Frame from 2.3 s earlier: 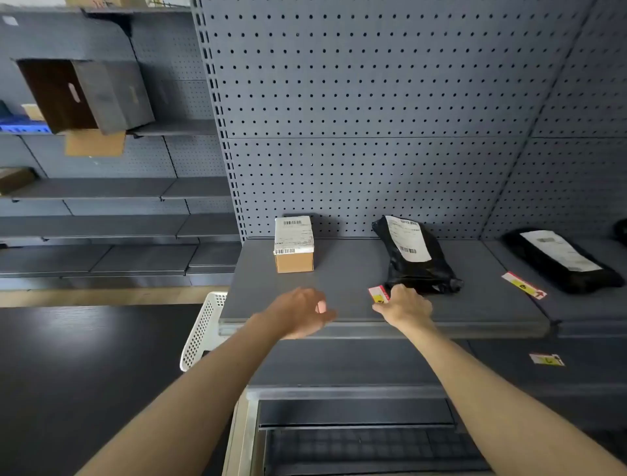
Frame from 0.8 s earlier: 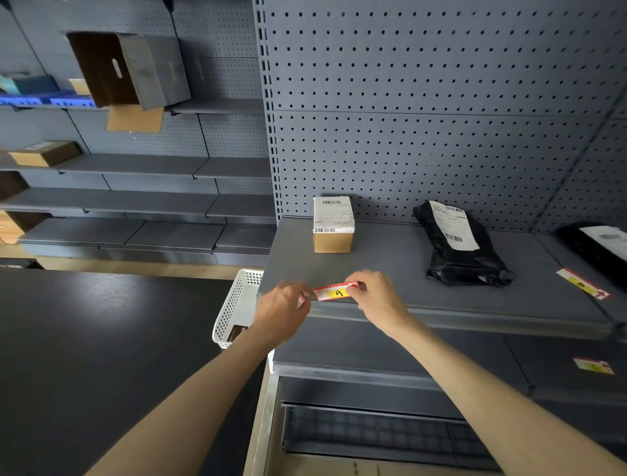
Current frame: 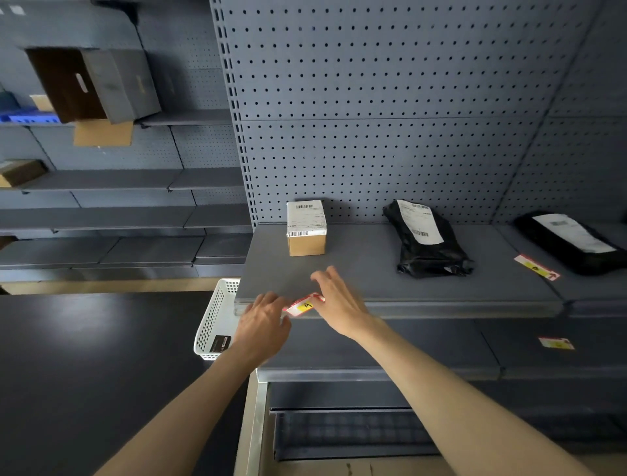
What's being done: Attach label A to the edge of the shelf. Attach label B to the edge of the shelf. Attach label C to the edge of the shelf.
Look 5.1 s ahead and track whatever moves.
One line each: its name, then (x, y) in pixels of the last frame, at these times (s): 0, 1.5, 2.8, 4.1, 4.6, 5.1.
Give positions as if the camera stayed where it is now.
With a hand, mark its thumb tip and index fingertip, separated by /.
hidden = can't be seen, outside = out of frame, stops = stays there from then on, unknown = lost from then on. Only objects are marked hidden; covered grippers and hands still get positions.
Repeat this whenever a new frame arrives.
red and yellow label marked B: (537, 267) (541, 269) (447, 292) (448, 301) stops
left hand: (287, 313)/(293, 300) (533, 268)/(549, 253) (428, 306)/(426, 304) (579, 315)/(558, 314) outside/(610, 339) (570, 348)/(556, 334)
right hand: (312, 293)/(314, 280) (551, 272)/(556, 264) (467, 285)/(461, 286) (614, 331)/(622, 332) outside (581, 351)/(580, 345)

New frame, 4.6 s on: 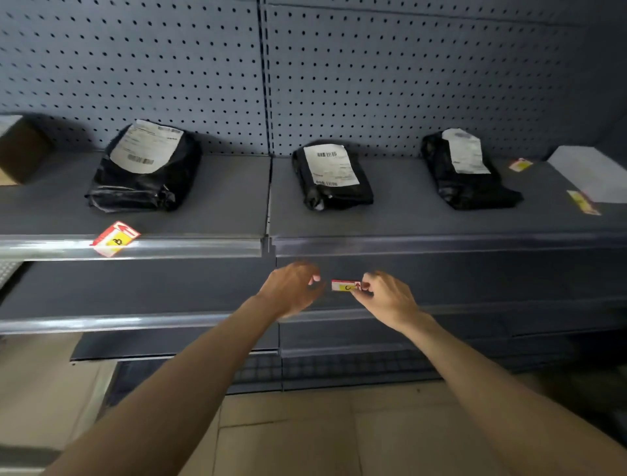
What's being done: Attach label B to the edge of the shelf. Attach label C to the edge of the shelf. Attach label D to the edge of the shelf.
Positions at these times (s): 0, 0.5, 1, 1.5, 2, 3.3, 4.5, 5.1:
red and yellow label marked C: (348, 286) (347, 287) (345, 288) (341, 289) (349, 226) (340, 239) (347, 236) (347, 236)
left hand: (323, 282)/(319, 280) (345, 291)/(340, 277) (339, 286)/(337, 281) (330, 287)/(331, 287) (314, 254)/(324, 238) (316, 258)/(320, 246) (589, 181)/(577, 185) (526, 165)/(502, 156)
right hand: (355, 287)/(367, 291) (357, 294)/(361, 288) (353, 290)/(355, 283) (356, 287)/(351, 286) (369, 218)/(362, 218) (356, 223)/(348, 231) outside (552, 165)/(549, 163)

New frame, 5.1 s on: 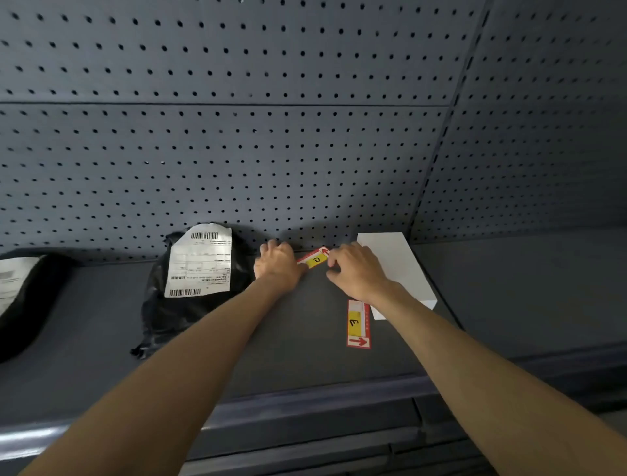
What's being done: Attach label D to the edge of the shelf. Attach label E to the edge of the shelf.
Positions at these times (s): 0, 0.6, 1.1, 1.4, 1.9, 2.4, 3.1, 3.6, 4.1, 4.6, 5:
red and yellow label marked D: (315, 258) (313, 271) (226, 360) (188, 401) (168, 409) (162, 419) stops
red and yellow label marked E: (359, 324) (359, 324) (359, 324) (359, 324) (359, 324) (359, 324) (359, 324) (362, 324) (361, 341) (432, 398) (470, 396)
left hand: (307, 264)/(285, 251) (300, 273)/(303, 267) (203, 368)/(201, 370) (121, 445)/(132, 430) (103, 473)/(120, 424) (97, 475)/(113, 434) (228, 396)/(228, 382) (370, 319)/(359, 300) (353, 320)/(351, 313) (394, 382)/(389, 392) (399, 411)/(394, 385)
right hand: (328, 267)/(330, 262) (322, 265)/(321, 254) (243, 356)/(237, 359) (197, 399)/(192, 402) (177, 408)/(173, 414) (166, 410)/(167, 418) (336, 395)/(350, 395) (369, 346)/(386, 342) (360, 344)/(379, 337) (442, 376)/(437, 380) (474, 377)/(468, 373)

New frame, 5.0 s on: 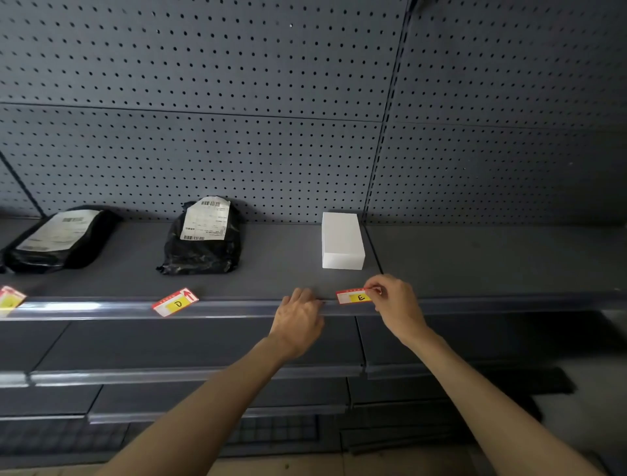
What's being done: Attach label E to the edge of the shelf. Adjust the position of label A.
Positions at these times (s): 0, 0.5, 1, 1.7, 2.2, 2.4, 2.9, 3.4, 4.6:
left hand: (321, 313)/(323, 301) (323, 314)/(323, 304) (316, 314)/(320, 299) (24, 325)/(21, 321) outside outside outside outside outside
right hand: (368, 292)/(365, 289) (361, 290)/(357, 289) (359, 293)/(358, 285) (86, 318)/(126, 308) outside outside outside outside outside

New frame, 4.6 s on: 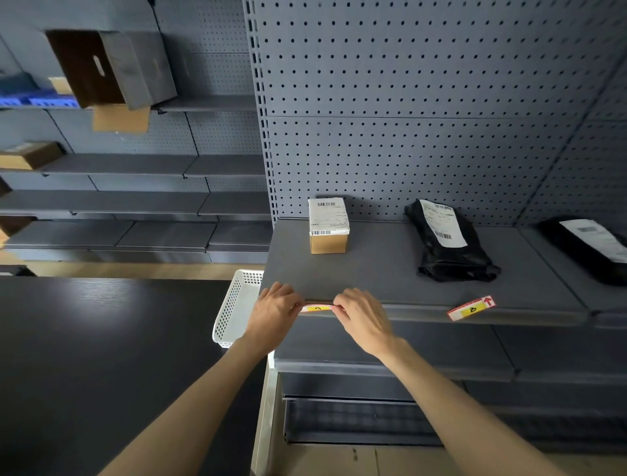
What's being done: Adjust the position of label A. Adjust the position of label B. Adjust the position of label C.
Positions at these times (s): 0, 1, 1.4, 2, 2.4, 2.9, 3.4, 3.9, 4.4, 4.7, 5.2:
red and yellow label marked B: (471, 308) (472, 308) (472, 308) (469, 313) (464, 316) (456, 315) stops
left hand: (299, 304)/(299, 306) (408, 300)/(403, 296) (465, 308)/(458, 303) (460, 310)/(459, 312) (458, 310)/(456, 311) (574, 305)/(558, 304) outside outside outside outside outside
right hand: (338, 303)/(340, 308) (446, 302)/(449, 298) (500, 301)/(500, 296) (504, 302)/(501, 304) (498, 307)/(498, 309) outside outside outside outside outside outside

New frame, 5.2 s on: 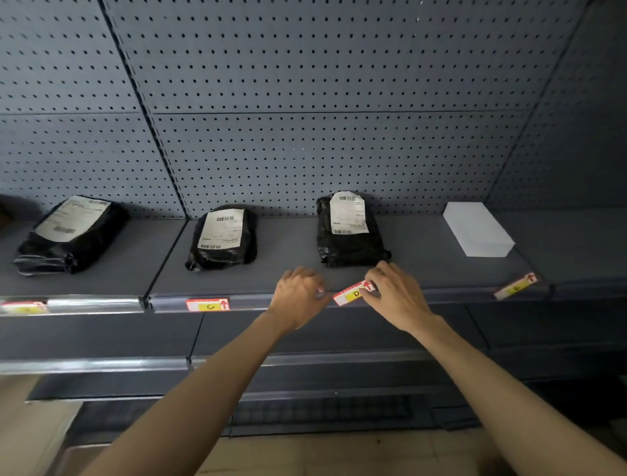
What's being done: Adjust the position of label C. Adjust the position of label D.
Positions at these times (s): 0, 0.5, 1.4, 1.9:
red and yellow label marked D: (353, 292) (350, 297) (327, 300) (327, 300)
left hand: (329, 294)/(318, 295) (333, 291)/(331, 295) (427, 275)/(410, 273) (505, 291)/(492, 285)
right hand: (363, 289)/(370, 284) (371, 287)/(372, 287) (464, 287)/(474, 282) (546, 282)/(544, 273)

